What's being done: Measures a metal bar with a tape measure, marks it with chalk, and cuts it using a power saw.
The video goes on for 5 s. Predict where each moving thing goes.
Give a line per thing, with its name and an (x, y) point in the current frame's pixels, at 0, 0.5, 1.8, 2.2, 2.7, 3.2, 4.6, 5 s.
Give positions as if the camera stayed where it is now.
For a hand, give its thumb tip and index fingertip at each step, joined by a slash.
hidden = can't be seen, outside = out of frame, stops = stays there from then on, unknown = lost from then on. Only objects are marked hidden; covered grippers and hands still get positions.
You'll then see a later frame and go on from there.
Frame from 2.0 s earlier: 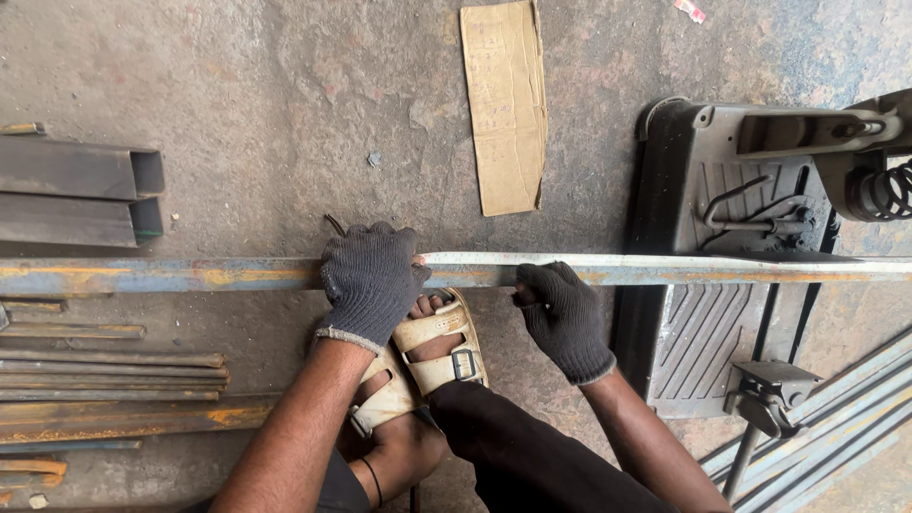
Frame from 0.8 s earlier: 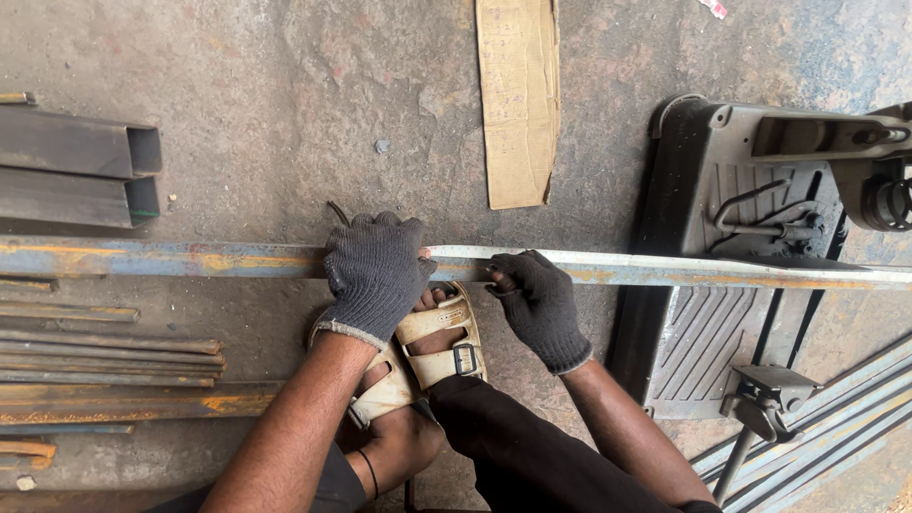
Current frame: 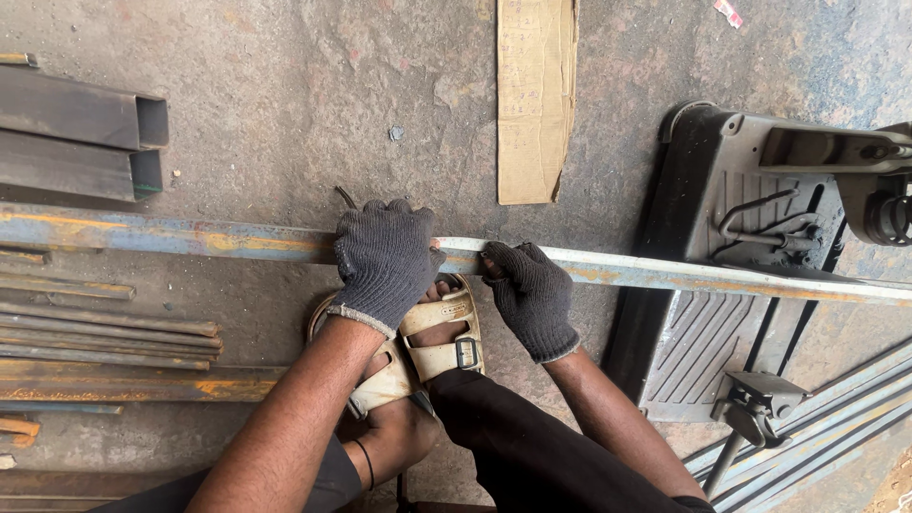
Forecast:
long rusty blue-grey metal bar: (456, 261) (455, 261) (453, 252) (451, 253) (449, 252) (448, 249) (464, 255) (552, 265)
red and black tape measure: (439, 244) (438, 244) (435, 263) (434, 263) (432, 262) (432, 258) (445, 260) (441, 265)
small white chalk piece: hidden hidden (474, 270) (479, 279) (476, 280) hidden (527, 290) (527, 290)
left hand: (441, 249)/(416, 229) (439, 253)/(417, 231) (431, 273)/(412, 250) (432, 276)/(416, 245) (429, 266)/(413, 248) (430, 258)/(416, 244) (431, 263)/(416, 242) (410, 271)/(412, 226)
right hand: (488, 261)/(488, 249) (493, 269)/(493, 252) (481, 276)/(480, 263) (489, 271)/(487, 264) (486, 278)/(485, 262) (484, 288)/(480, 267) (550, 301)/(540, 292) (703, 274)/(663, 275)

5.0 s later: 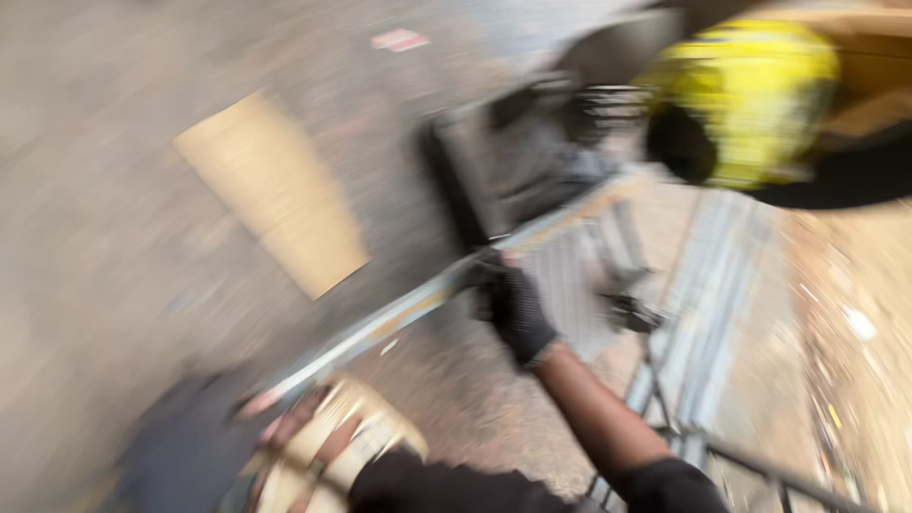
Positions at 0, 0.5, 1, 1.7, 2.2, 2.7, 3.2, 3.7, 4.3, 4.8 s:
long rusty blue-grey metal bar: (392, 319) (340, 357) (333, 359) (372, 325) (391, 312) (402, 291) (378, 294) (395, 284) (384, 289) (404, 283)
red and black tape measure: (264, 400) (169, 403) (105, 378) (96, 396) stops
left hand: (264, 412)/(246, 370) (179, 394)/(156, 384) (131, 378)/(103, 386) (192, 382)/(144, 372) (374, 348)/(341, 319) (402, 318)/(365, 257) (328, 354)/(282, 321) (368, 338)/(323, 306) (361, 348)/(315, 312) (370, 334)/(329, 306)
right hand: (506, 251)/(481, 270) (422, 268)/(402, 268) (401, 311)/(393, 296) (393, 349)/(391, 315) (625, 328)/(662, 319) (614, 314)/(621, 318) (601, 340)/(609, 352) (592, 340)/(607, 351) (563, 396)/(564, 394) (609, 397)/(617, 396)

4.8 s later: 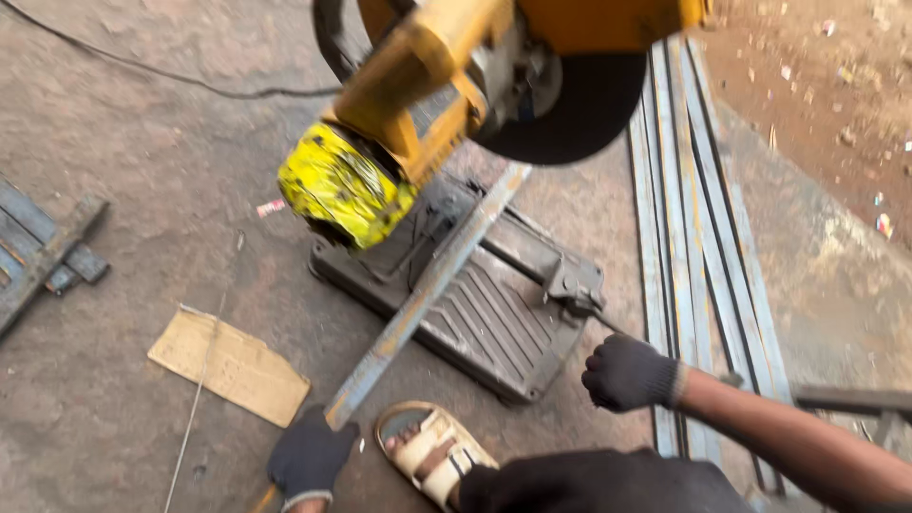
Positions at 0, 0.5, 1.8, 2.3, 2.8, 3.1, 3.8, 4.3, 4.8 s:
long rusty blue-grey metal bar: (373, 368) (367, 373) (362, 339) (375, 361) (370, 366) (367, 372) (342, 388) (326, 414) (329, 410)
yellow chop saw: (442, 164) (442, 164) (442, 164) (442, 164) (445, 158) (451, 168) (499, 223) (511, 220) (512, 215)
left hand: (355, 421)/(321, 412) (356, 415)/(326, 411) (354, 398)/(322, 392) (361, 420)/(332, 413) (357, 411)/(330, 398) (357, 408)/(333, 394) (355, 405)/(315, 396) (333, 438)/(306, 426) (333, 441)/(307, 428)
right hand: (594, 385)/(603, 380) (560, 71)/(579, 95) (609, 348)/(610, 343) (626, 325)/(628, 342) (367, 10)/(406, 35) (462, 197)/(474, 138) (578, 269)/(569, 241) (606, 270)/(585, 242) (609, 268)/(588, 232)

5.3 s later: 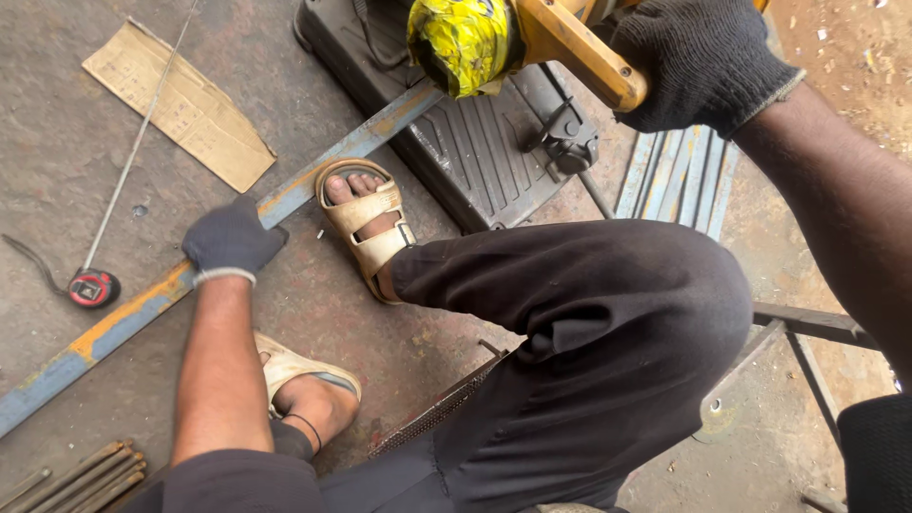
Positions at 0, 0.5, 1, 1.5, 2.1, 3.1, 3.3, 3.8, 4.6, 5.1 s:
long rusty blue-grey metal bar: (278, 205) (275, 198) (273, 196) (281, 212) (272, 211) (273, 218) (271, 216) (321, 188) (264, 223) (264, 223)
yellow chop saw: (513, 43) (510, 52) (513, 51) (484, 18) (527, 42) outside (498, 9) (467, 64) (484, 52) (470, 46)
left hand: (282, 235)/(247, 213) (283, 243)/(250, 211) (280, 245)/(251, 219) (282, 242)/(249, 225) (276, 241)/(242, 221) (278, 245)/(235, 223) (276, 241)/(235, 220) (259, 239)/(249, 219) (470, 51)/(427, 27) (659, 84)/(584, 86)
right hand: (614, 101)/(614, 54) (626, 112)/(621, 64) (620, 99)/(627, 61) (620, 67)/(630, 33) (587, 118)/(616, 102) (597, 39)/(593, 9) (577, 114)/(579, 77) (540, 159)/(547, 123) (569, 149)/(574, 125) (558, 152)/(564, 100)

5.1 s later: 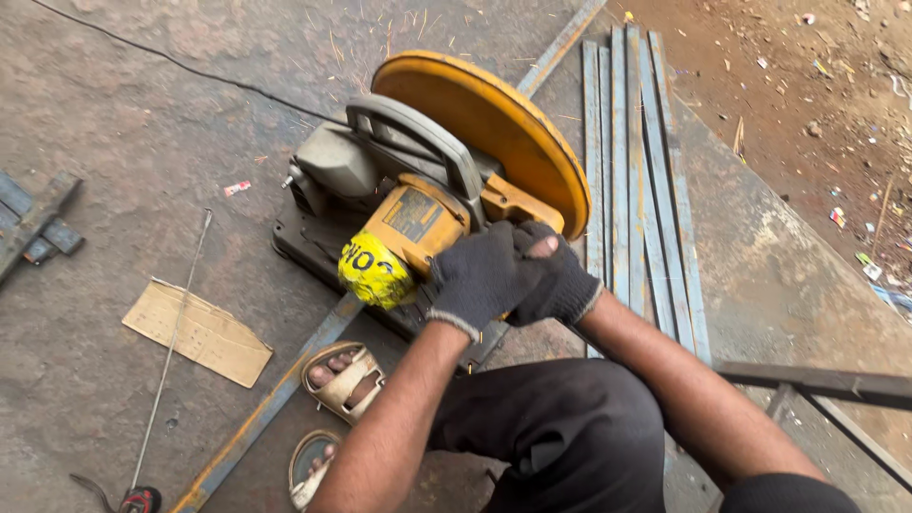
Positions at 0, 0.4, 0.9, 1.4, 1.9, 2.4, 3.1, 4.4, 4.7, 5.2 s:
long rusty blue-grey metal bar: (292, 379) (292, 379) (292, 379) (292, 379) (292, 379) (292, 379) (297, 397) (263, 367) stops
yellow chop saw: (423, 214) (427, 209) (429, 211) (429, 212) (426, 210) (416, 207) (393, 192) (400, 192) (403, 196) (403, 200)
left hand: (556, 242)/(507, 243) (561, 245)/(517, 245) (559, 252)/(512, 247) (563, 253)/(514, 247) (562, 253)/(513, 247) (517, 264)/(486, 244) (289, 407)/(259, 399) (258, 415)/(246, 412) (262, 414)/(251, 410) (264, 412)/(254, 406)
right hand: (498, 300)/(490, 260) (501, 301)/(500, 254) (510, 311)/(508, 254) (508, 304)/(509, 257) (508, 302)/(508, 254) (495, 300)/(493, 258) (471, 246)/(454, 221) (479, 279)/(482, 258) stops

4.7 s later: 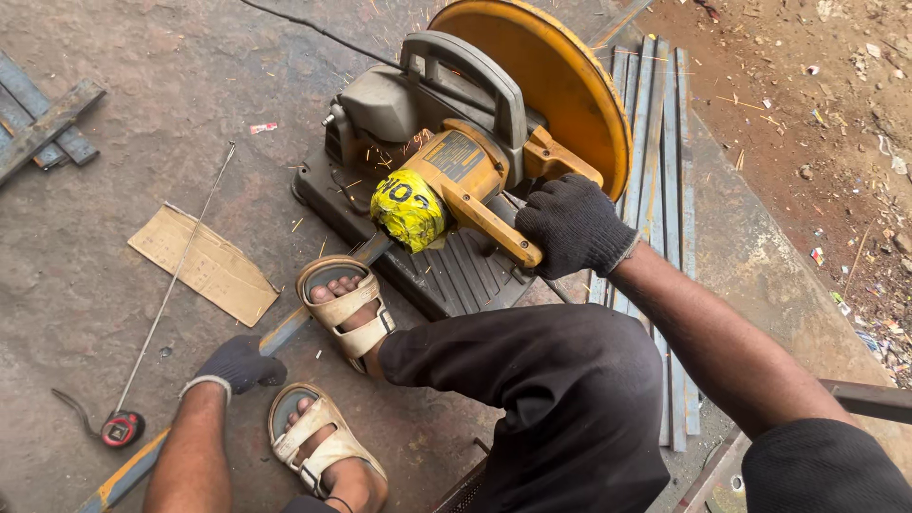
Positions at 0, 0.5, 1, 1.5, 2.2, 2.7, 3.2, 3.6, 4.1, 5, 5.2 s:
long rusty blue-grey metal bar: (282, 331) (280, 333) (280, 329) (285, 323) (303, 332) (293, 326) (297, 330) (294, 328) (294, 334) (288, 318) (277, 322)
yellow chop saw: (463, 160) (464, 163) (440, 106) (458, 161) (481, 149) (475, 143) (479, 152) (475, 153) (473, 154) (464, 110) (461, 142)
left hand: (278, 373)/(266, 368) (281, 372)/(269, 365) (277, 371)/(267, 366) (281, 363)/(273, 353) (296, 373)/(285, 370) (287, 370)/(277, 373) (292, 372)/(281, 373) (290, 372)/(276, 372) (290, 372)/(278, 378) (279, 364)/(266, 368) (278, 363)/(267, 365)
right hand: (532, 253)/(537, 233) (534, 254)/(533, 229) (516, 174)/(507, 147) (521, 250)/(536, 229) (554, 247)/(544, 223) (542, 241)/(543, 217) (541, 245)/(543, 223) (542, 246)/(541, 225) (540, 247)/(537, 227) (529, 203)/(524, 177) (526, 236)/(527, 212)

